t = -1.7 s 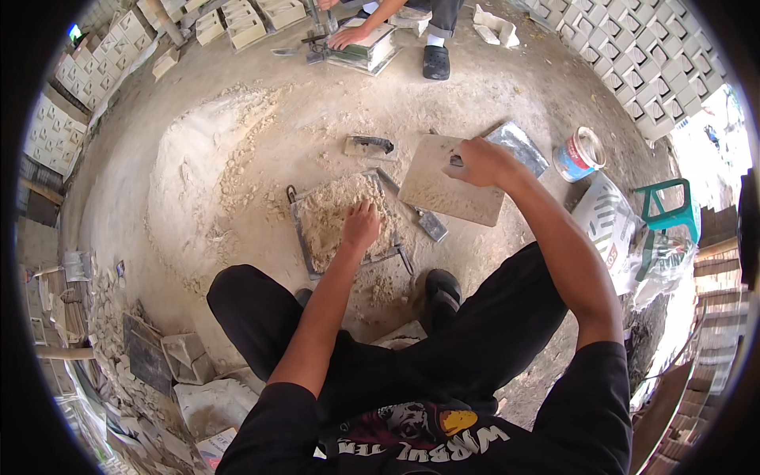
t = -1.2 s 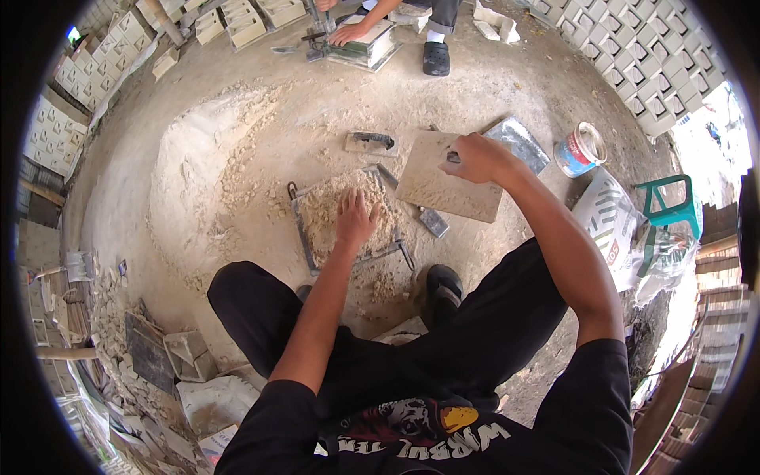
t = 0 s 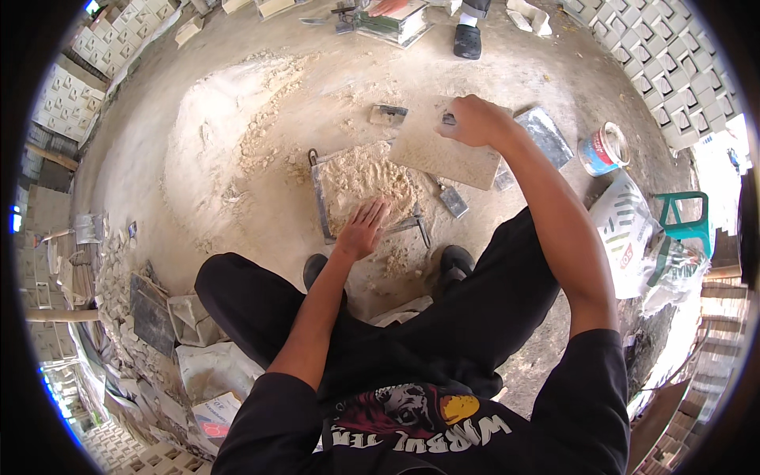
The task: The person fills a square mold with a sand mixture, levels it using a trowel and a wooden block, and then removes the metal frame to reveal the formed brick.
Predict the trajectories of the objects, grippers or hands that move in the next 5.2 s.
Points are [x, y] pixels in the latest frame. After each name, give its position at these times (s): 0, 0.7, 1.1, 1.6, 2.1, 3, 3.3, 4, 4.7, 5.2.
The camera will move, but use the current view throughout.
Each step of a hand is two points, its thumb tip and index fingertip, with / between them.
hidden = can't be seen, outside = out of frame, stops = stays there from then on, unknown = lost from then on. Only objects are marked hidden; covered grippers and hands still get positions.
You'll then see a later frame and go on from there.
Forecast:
square wooden float with handle: [446, 142] [446, 142] [476, 159] [517, 182] [509, 180] [498, 177] [498, 182] [488, 175] [487, 171] [484, 168]
left hand: [383, 231]/[384, 204] [380, 218]/[358, 194] [407, 205]/[389, 179] [415, 178]/[403, 153] [379, 164]/[353, 152] [406, 170]/[399, 148] [384, 170]/[374, 147] [374, 178]/[368, 157] [369, 167]/[370, 165] [363, 165]/[362, 164]
right hand: [442, 131]/[458, 121] [438, 128]/[456, 118] [474, 147]/[491, 139] [517, 173]/[534, 171] [514, 172]/[530, 171] [499, 169]/[516, 167] [500, 176]/[514, 172] [489, 169]/[504, 168] [477, 170]/[491, 165] [476, 168]/[488, 162]

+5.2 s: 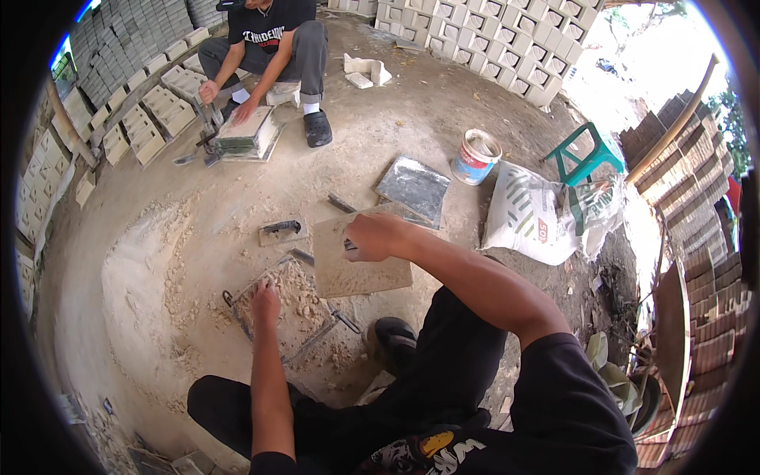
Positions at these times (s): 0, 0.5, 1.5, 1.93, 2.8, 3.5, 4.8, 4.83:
square wooden float with handle: [362, 252] [368, 254] [347, 251] [358, 247] [372, 251] [339, 258] [367, 261] [364, 262]
left hand: [273, 287]/[273, 287] [276, 286]/[277, 279] [289, 291]/[281, 278] [283, 284]/[280, 279] [306, 284]/[299, 279] [311, 313]/[292, 293] [300, 284]/[279, 272] [299, 286]/[279, 273]
right hand: [355, 256]/[364, 244] [359, 256]/[368, 245] [343, 246]/[353, 233] [351, 245]/[362, 231] [366, 246]/[380, 233] [335, 250]/[347, 237] [367, 253]/[380, 242] [365, 255]/[378, 243]

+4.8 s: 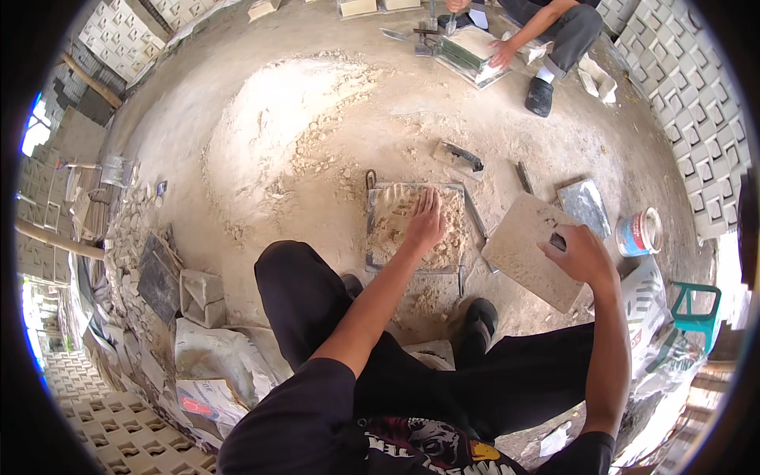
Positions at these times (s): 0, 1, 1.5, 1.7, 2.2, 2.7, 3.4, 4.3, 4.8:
square wooden float with handle: [539, 252] [525, 241] [532, 243] [529, 239] [464, 221] [416, 210] [435, 236] [416, 249] [430, 205]
left hand: [445, 215]/[436, 191] [433, 228]/[429, 218] [442, 237]/[439, 232] [447, 235]/[448, 217] [388, 199]/[380, 182] [346, 206]/[375, 203] [349, 212]/[377, 212] [345, 210]/[374, 213] [354, 209]/[371, 214]
right hand: [548, 248]/[561, 246] [530, 239]/[544, 232] [535, 235]/[553, 234] [534, 236]/[551, 234] [472, 217]/[482, 228] [411, 200]/[419, 214] [427, 239]/[439, 249] [415, 255]/[429, 256] [425, 198]/[436, 206]

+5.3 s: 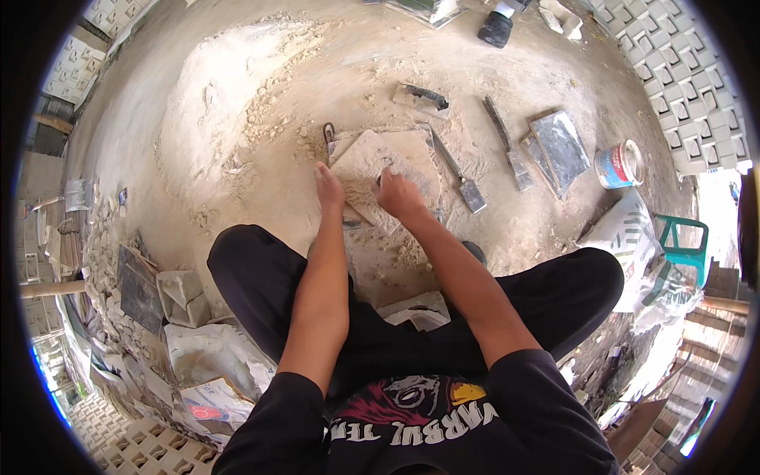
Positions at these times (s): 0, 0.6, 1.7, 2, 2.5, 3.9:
square wooden float with handle: [378, 180] [488, 173] [470, 157] stops
steel trowel with black handle: [423, 99] [423, 99] [425, 97] [446, 88] [422, 128] [371, 172]
left hand: [323, 160]/[318, 163] [425, 184]/[413, 154] [371, 139]/[356, 129] [330, 162]/[335, 166] [321, 180]/[340, 184] [302, 123]/[280, 103]
right hand: [374, 177]/[392, 175] [487, 164]/[494, 179] [419, 104]/[431, 97] [442, 82]/[450, 85] [411, 126]/[423, 130] [365, 166]/[372, 160]

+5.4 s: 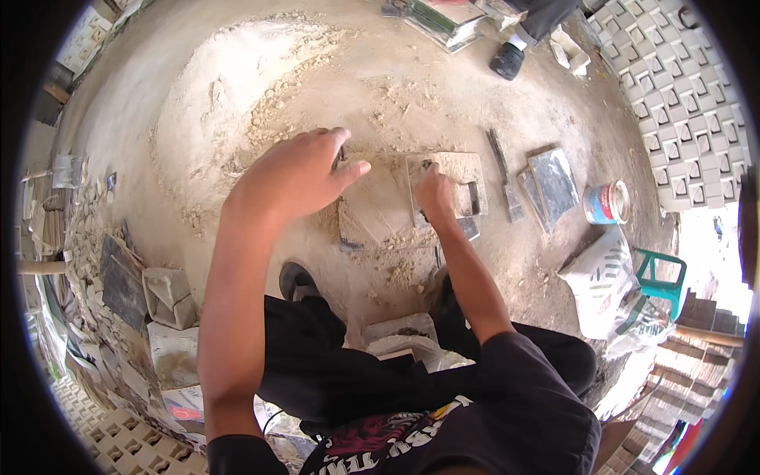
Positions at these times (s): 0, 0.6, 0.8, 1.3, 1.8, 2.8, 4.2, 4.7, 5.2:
steel trowel with black handle: [425, 190] [423, 204] [415, 204] [409, 201] [414, 183] [385, 189] [359, 217] [357, 216] [356, 201]
left hand: [358, 166]/[332, 142] [370, 179]/[345, 147] [376, 175]/[349, 142] [360, 183]/[334, 148] [349, 188]/[323, 152] [321, 184]/[298, 149] [332, 179]/[308, 147] [324, 183]/[301, 148] [319, 184]/[297, 152]
right hand: [422, 169]/[430, 171] [421, 188]/[431, 192] [414, 195]/[422, 194] [406, 189]/[414, 188] [413, 166]/[420, 166] [378, 180]/[388, 172] [353, 206]/[361, 213] [351, 196]/[356, 213] [352, 180]/[356, 196]

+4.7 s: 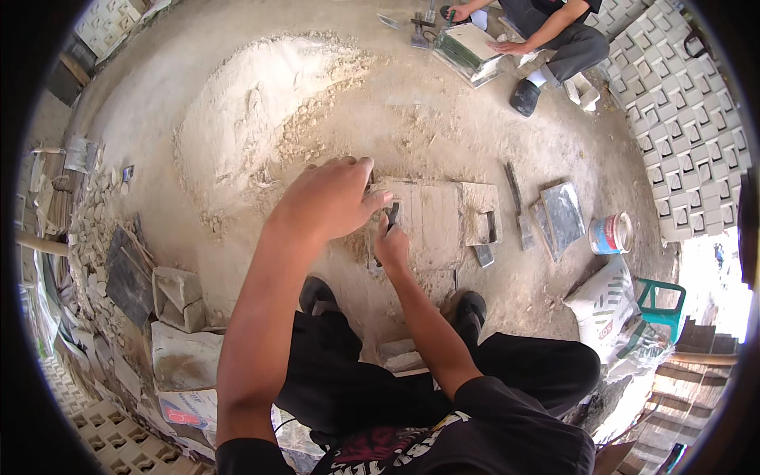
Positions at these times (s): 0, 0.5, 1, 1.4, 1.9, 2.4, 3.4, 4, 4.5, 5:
steel trowel with black handle: [386, 234] [386, 220] [401, 211] [422, 212] [435, 216] [446, 216] [403, 246] [394, 236] [443, 182] [418, 157]
left hand: [382, 197]/[358, 163] [378, 198]/[354, 166] [386, 192]/[362, 162] [398, 193]/[376, 161] [397, 193]/[372, 166] [399, 198]/[376, 165] [408, 193]/[385, 163] [392, 185]/[368, 158] [340, 155]/[334, 170] [391, 214]/[367, 218]
right hand: [383, 215]/[385, 232] [385, 200]/[386, 216] [400, 191]/[399, 209] [418, 192]/[417, 212] [435, 192]/[433, 211] [447, 199]/[442, 219] [402, 226]/[402, 244] [388, 217]/[390, 237] [432, 161]/[441, 182] [416, 154]/[429, 160]

